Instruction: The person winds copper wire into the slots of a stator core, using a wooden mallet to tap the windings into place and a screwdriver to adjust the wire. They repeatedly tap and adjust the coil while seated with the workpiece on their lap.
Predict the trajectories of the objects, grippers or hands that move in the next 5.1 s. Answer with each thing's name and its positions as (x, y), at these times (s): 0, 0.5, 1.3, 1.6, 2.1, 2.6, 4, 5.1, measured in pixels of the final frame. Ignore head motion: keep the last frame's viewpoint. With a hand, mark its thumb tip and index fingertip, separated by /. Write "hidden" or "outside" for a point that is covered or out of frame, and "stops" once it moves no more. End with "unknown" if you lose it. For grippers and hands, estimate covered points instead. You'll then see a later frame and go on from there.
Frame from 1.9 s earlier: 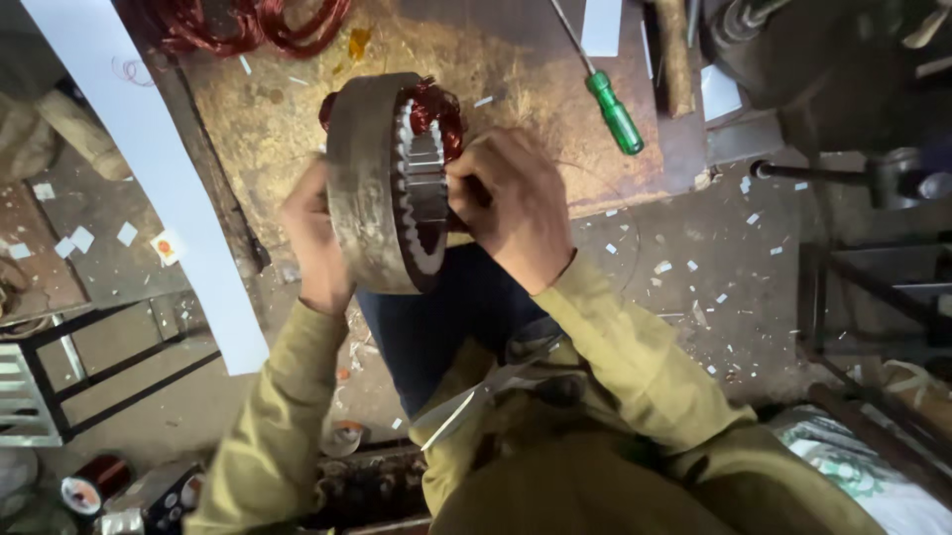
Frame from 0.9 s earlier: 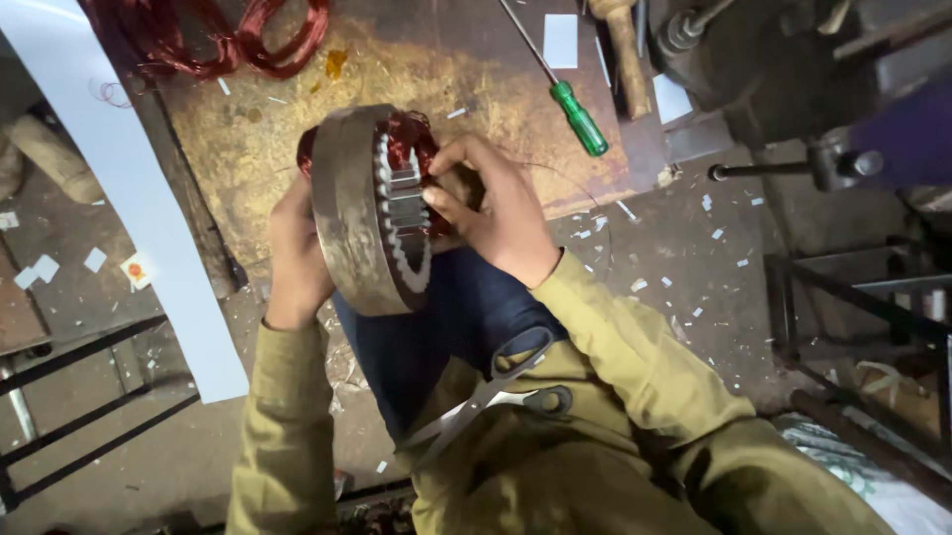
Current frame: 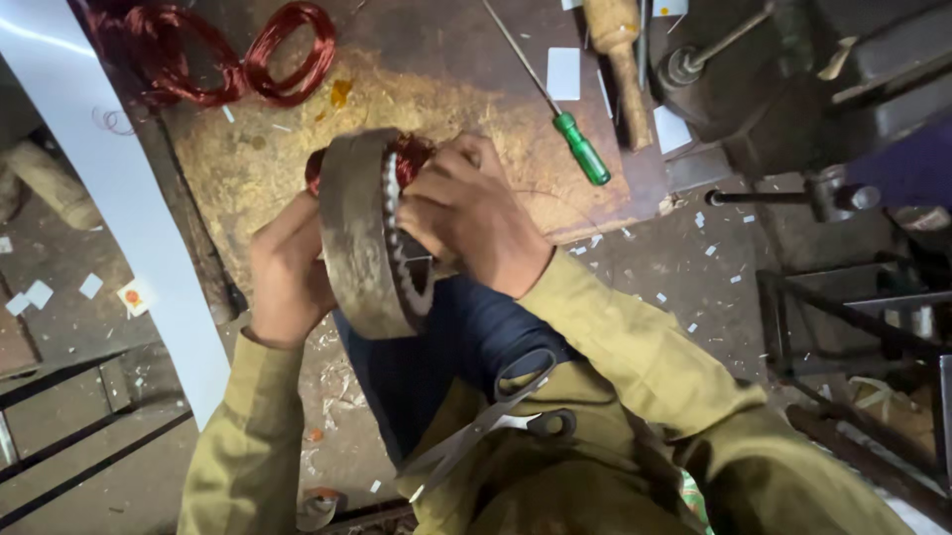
steel stator core with copper windings: (376, 230) (376, 233) (383, 205) (373, 190) (366, 177) (358, 224) (381, 212) (420, 170)
green-handled screwdriver: (555, 108) (555, 108) (555, 108) (555, 108) (555, 108) (555, 108) (555, 108) (618, 282)
left hand: (363, 247)/(349, 217) (350, 252)/(343, 235) (388, 239)/(366, 210) (360, 216)/(354, 200) (346, 218)/(346, 203) (347, 254)/(334, 235) (373, 204)/(359, 145) (366, 194)/(389, 123)
right hand: (415, 240)/(401, 219) (412, 256)/(402, 234) (446, 214)/(443, 192) (437, 210)/(436, 189) (431, 207)/(436, 192) (428, 219)/(433, 207) (506, 196)/(508, 180) (666, 325)/(654, 289)

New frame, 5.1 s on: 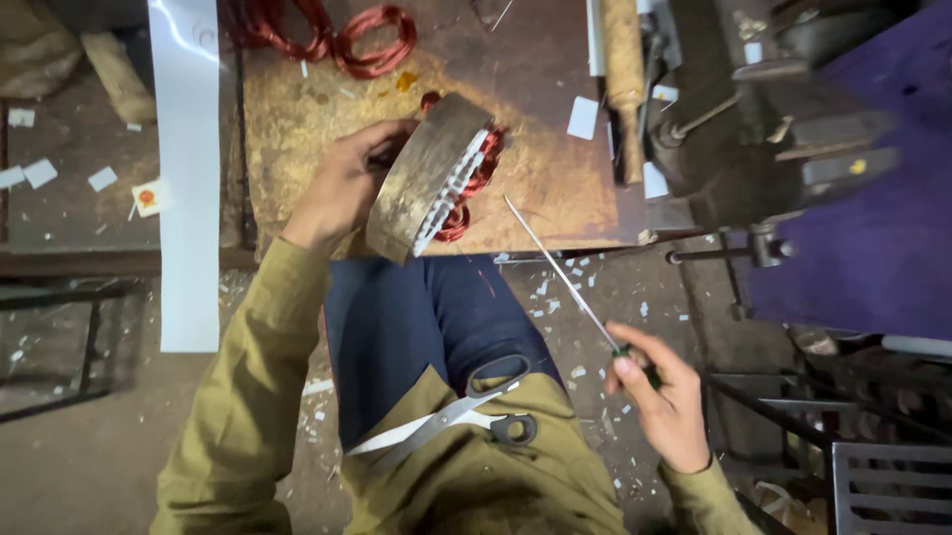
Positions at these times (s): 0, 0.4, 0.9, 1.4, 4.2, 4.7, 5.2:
steel stator core with copper windings: (431, 178) (426, 179) (444, 185) (439, 197) (437, 205) (444, 200) (454, 195)
green-handled screwdriver: (586, 308) (535, 260) (568, 247) (565, 255) (582, 285) (549, 275) (590, 292)
left hand: (376, 186)/(418, 131) (395, 178)/(418, 138) (426, 184)/(432, 135) (412, 184)/(429, 150) (406, 178)/(410, 155) unknown
right hand: (618, 360)/(611, 328) (576, 311)/(556, 277) (610, 285)/(588, 249) (609, 296)/(595, 275) (644, 334)/(615, 291) (614, 321)/(581, 276) (654, 339)/(638, 296)

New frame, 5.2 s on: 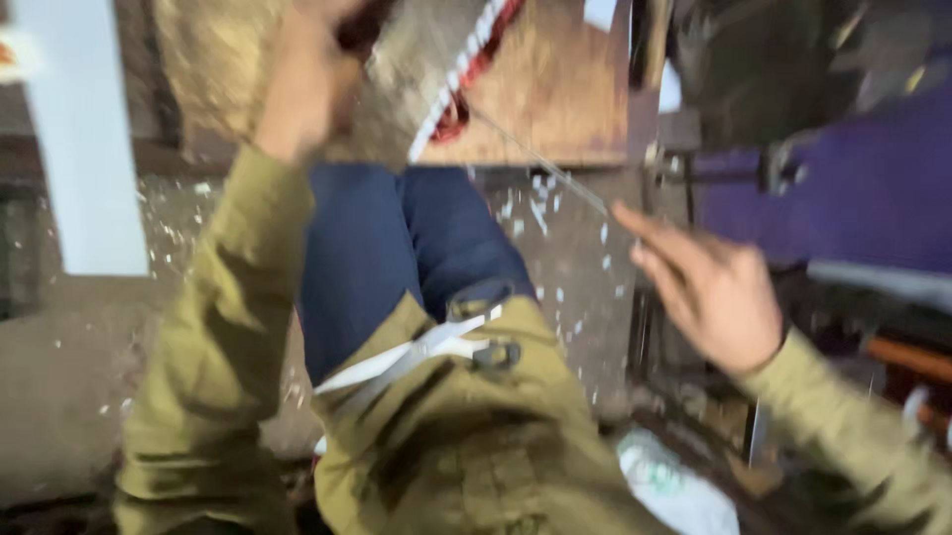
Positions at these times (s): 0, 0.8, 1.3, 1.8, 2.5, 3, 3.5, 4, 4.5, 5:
steel stator core with copper windings: (428, 67) (455, 21) stops
green-handled screwdriver: (592, 199) (526, 56) (521, 66) stops
black-handled scissors: (434, 343) (434, 343) (425, 339) (436, 332) (265, 246) (390, 245) (456, 287) (469, 312) (455, 372) (455, 372)
long white insulation paper strip: (82, 97) (82, 97) (82, 97) (82, 97) outside outside stops
small white insulation paper piece: hidden hidden hidden hidden (156, 229) (200, 241) (297, 280) (259, 325) (441, 298) (486, 305)
left hand: (359, 49)/outside (313, 72)/(297, 39) (168, 269)/(174, 254) (168, 248)/(185, 234) (167, 241)/(187, 228) (198, 255)/(217, 228) (306, 283)/(324, 263) (268, 334)/(276, 306) (432, 299)/(433, 303) (485, 338)/(480, 301)
right hand: (638, 253)/(628, 206) (581, 137)/(594, 110) (513, 345)/(487, 304) (511, 346)/(489, 299) (370, 287)/(376, 260) (444, 312)/(438, 272) (479, 349)/(484, 320) (497, 360)/(489, 303) (468, 333)/(479, 305) (495, 320)/(501, 296)

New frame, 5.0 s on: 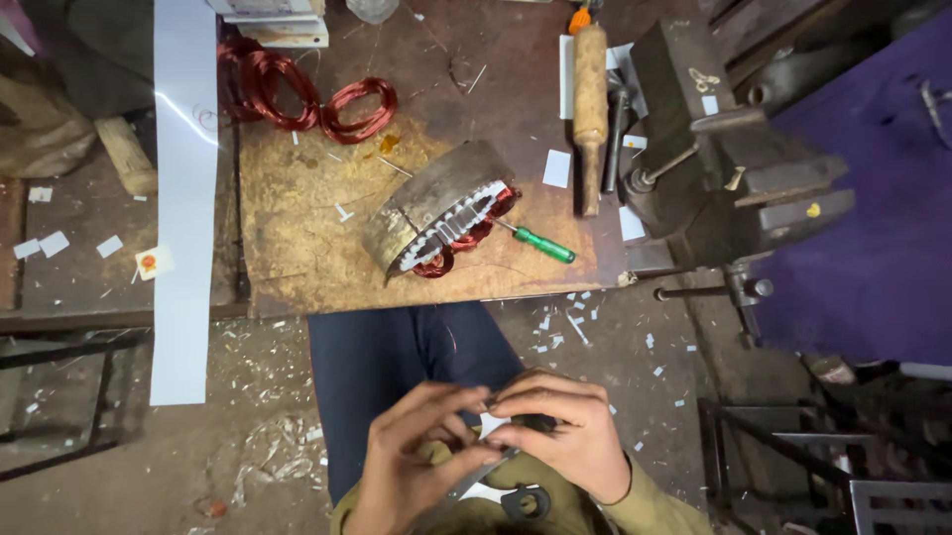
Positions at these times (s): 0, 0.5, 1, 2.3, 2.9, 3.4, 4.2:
steel stator core with copper windings: (439, 210) (439, 210) (447, 201) (435, 251) (436, 249) (438, 246) (425, 247)
small white insulation paper piece: (489, 416) (492, 424) (467, 254) hidden hidden hidden (452, 266)
left hand: (491, 449)/(483, 412) (482, 426)/(474, 420) (456, 214)/(419, 173) (418, 321)/(411, 250) (422, 314)/(413, 249) (423, 310)/(414, 253) (407, 309)/(395, 240)
right hand: (498, 431)/(501, 407) (500, 432)/(504, 420) (475, 257)/(481, 250) (459, 285)/(458, 264) (461, 279)/(468, 271) (468, 278)/(470, 264) (460, 276)/(464, 272)

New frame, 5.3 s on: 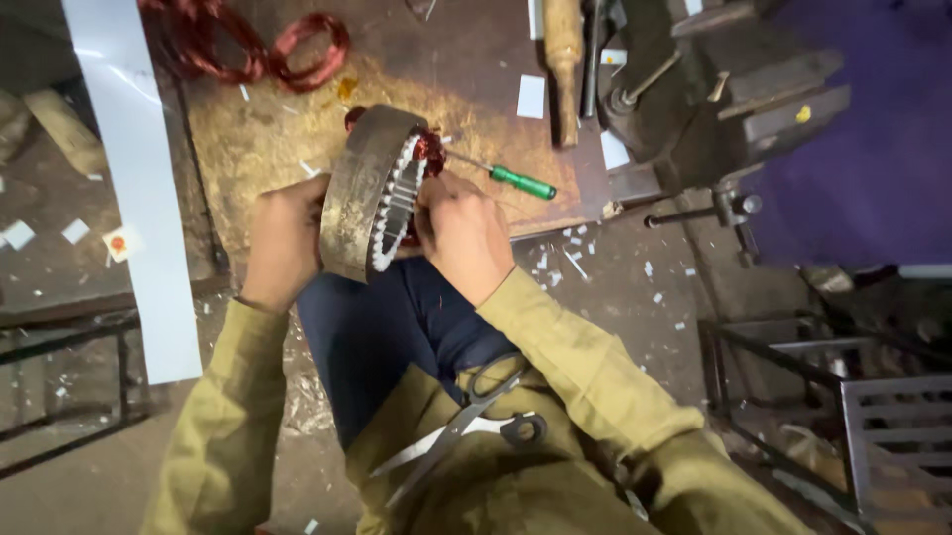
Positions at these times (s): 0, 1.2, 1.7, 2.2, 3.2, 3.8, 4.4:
steel stator core with copper windings: (373, 193) (375, 203) (372, 207) (368, 207) (378, 213) (406, 179) (402, 186)
left hand: (330, 210)/(338, 184) (335, 197)/(337, 181) (363, 222)/(360, 196) (336, 202)/(347, 178) (370, 212)/(372, 169) (341, 187)/(352, 211) (303, 199)/(361, 152)
right hand: (422, 217)/(426, 208) (418, 223)/(416, 212) (424, 224)/(422, 210) (420, 223)/(419, 208) (416, 218)/(440, 221) (455, 327)/(443, 327) (399, 253)/(404, 236)

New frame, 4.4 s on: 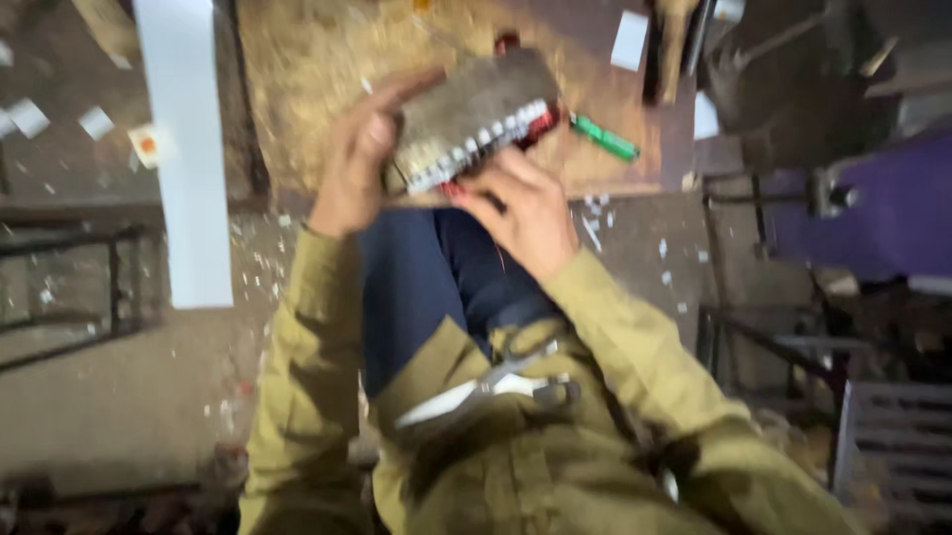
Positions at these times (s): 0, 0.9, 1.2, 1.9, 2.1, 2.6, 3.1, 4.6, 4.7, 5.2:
steel stator core with copper windings: (473, 123) (469, 115) (451, 135) (434, 145) (425, 152) (417, 152) (441, 144) (416, 101) (416, 101) (421, 96)
wooden mallet: (672, 27) (672, 27) (672, 27) (672, 27) (672, 27) (672, 27) (672, 27) outside outside (443, 110)
left hand: (376, 121)/(430, 76) (394, 147)/(410, 74) outside unknown
right hand: (453, 198)/(463, 180) (510, 123)/(553, 47) (510, 121)/(514, 44) (441, 124)/(475, 41) (443, 118)/(466, 41) (472, 130)/(473, 55) (486, 111)/(505, 36) (652, 20)/outside (667, 30)/(721, 12) (620, 193)/(629, 120)

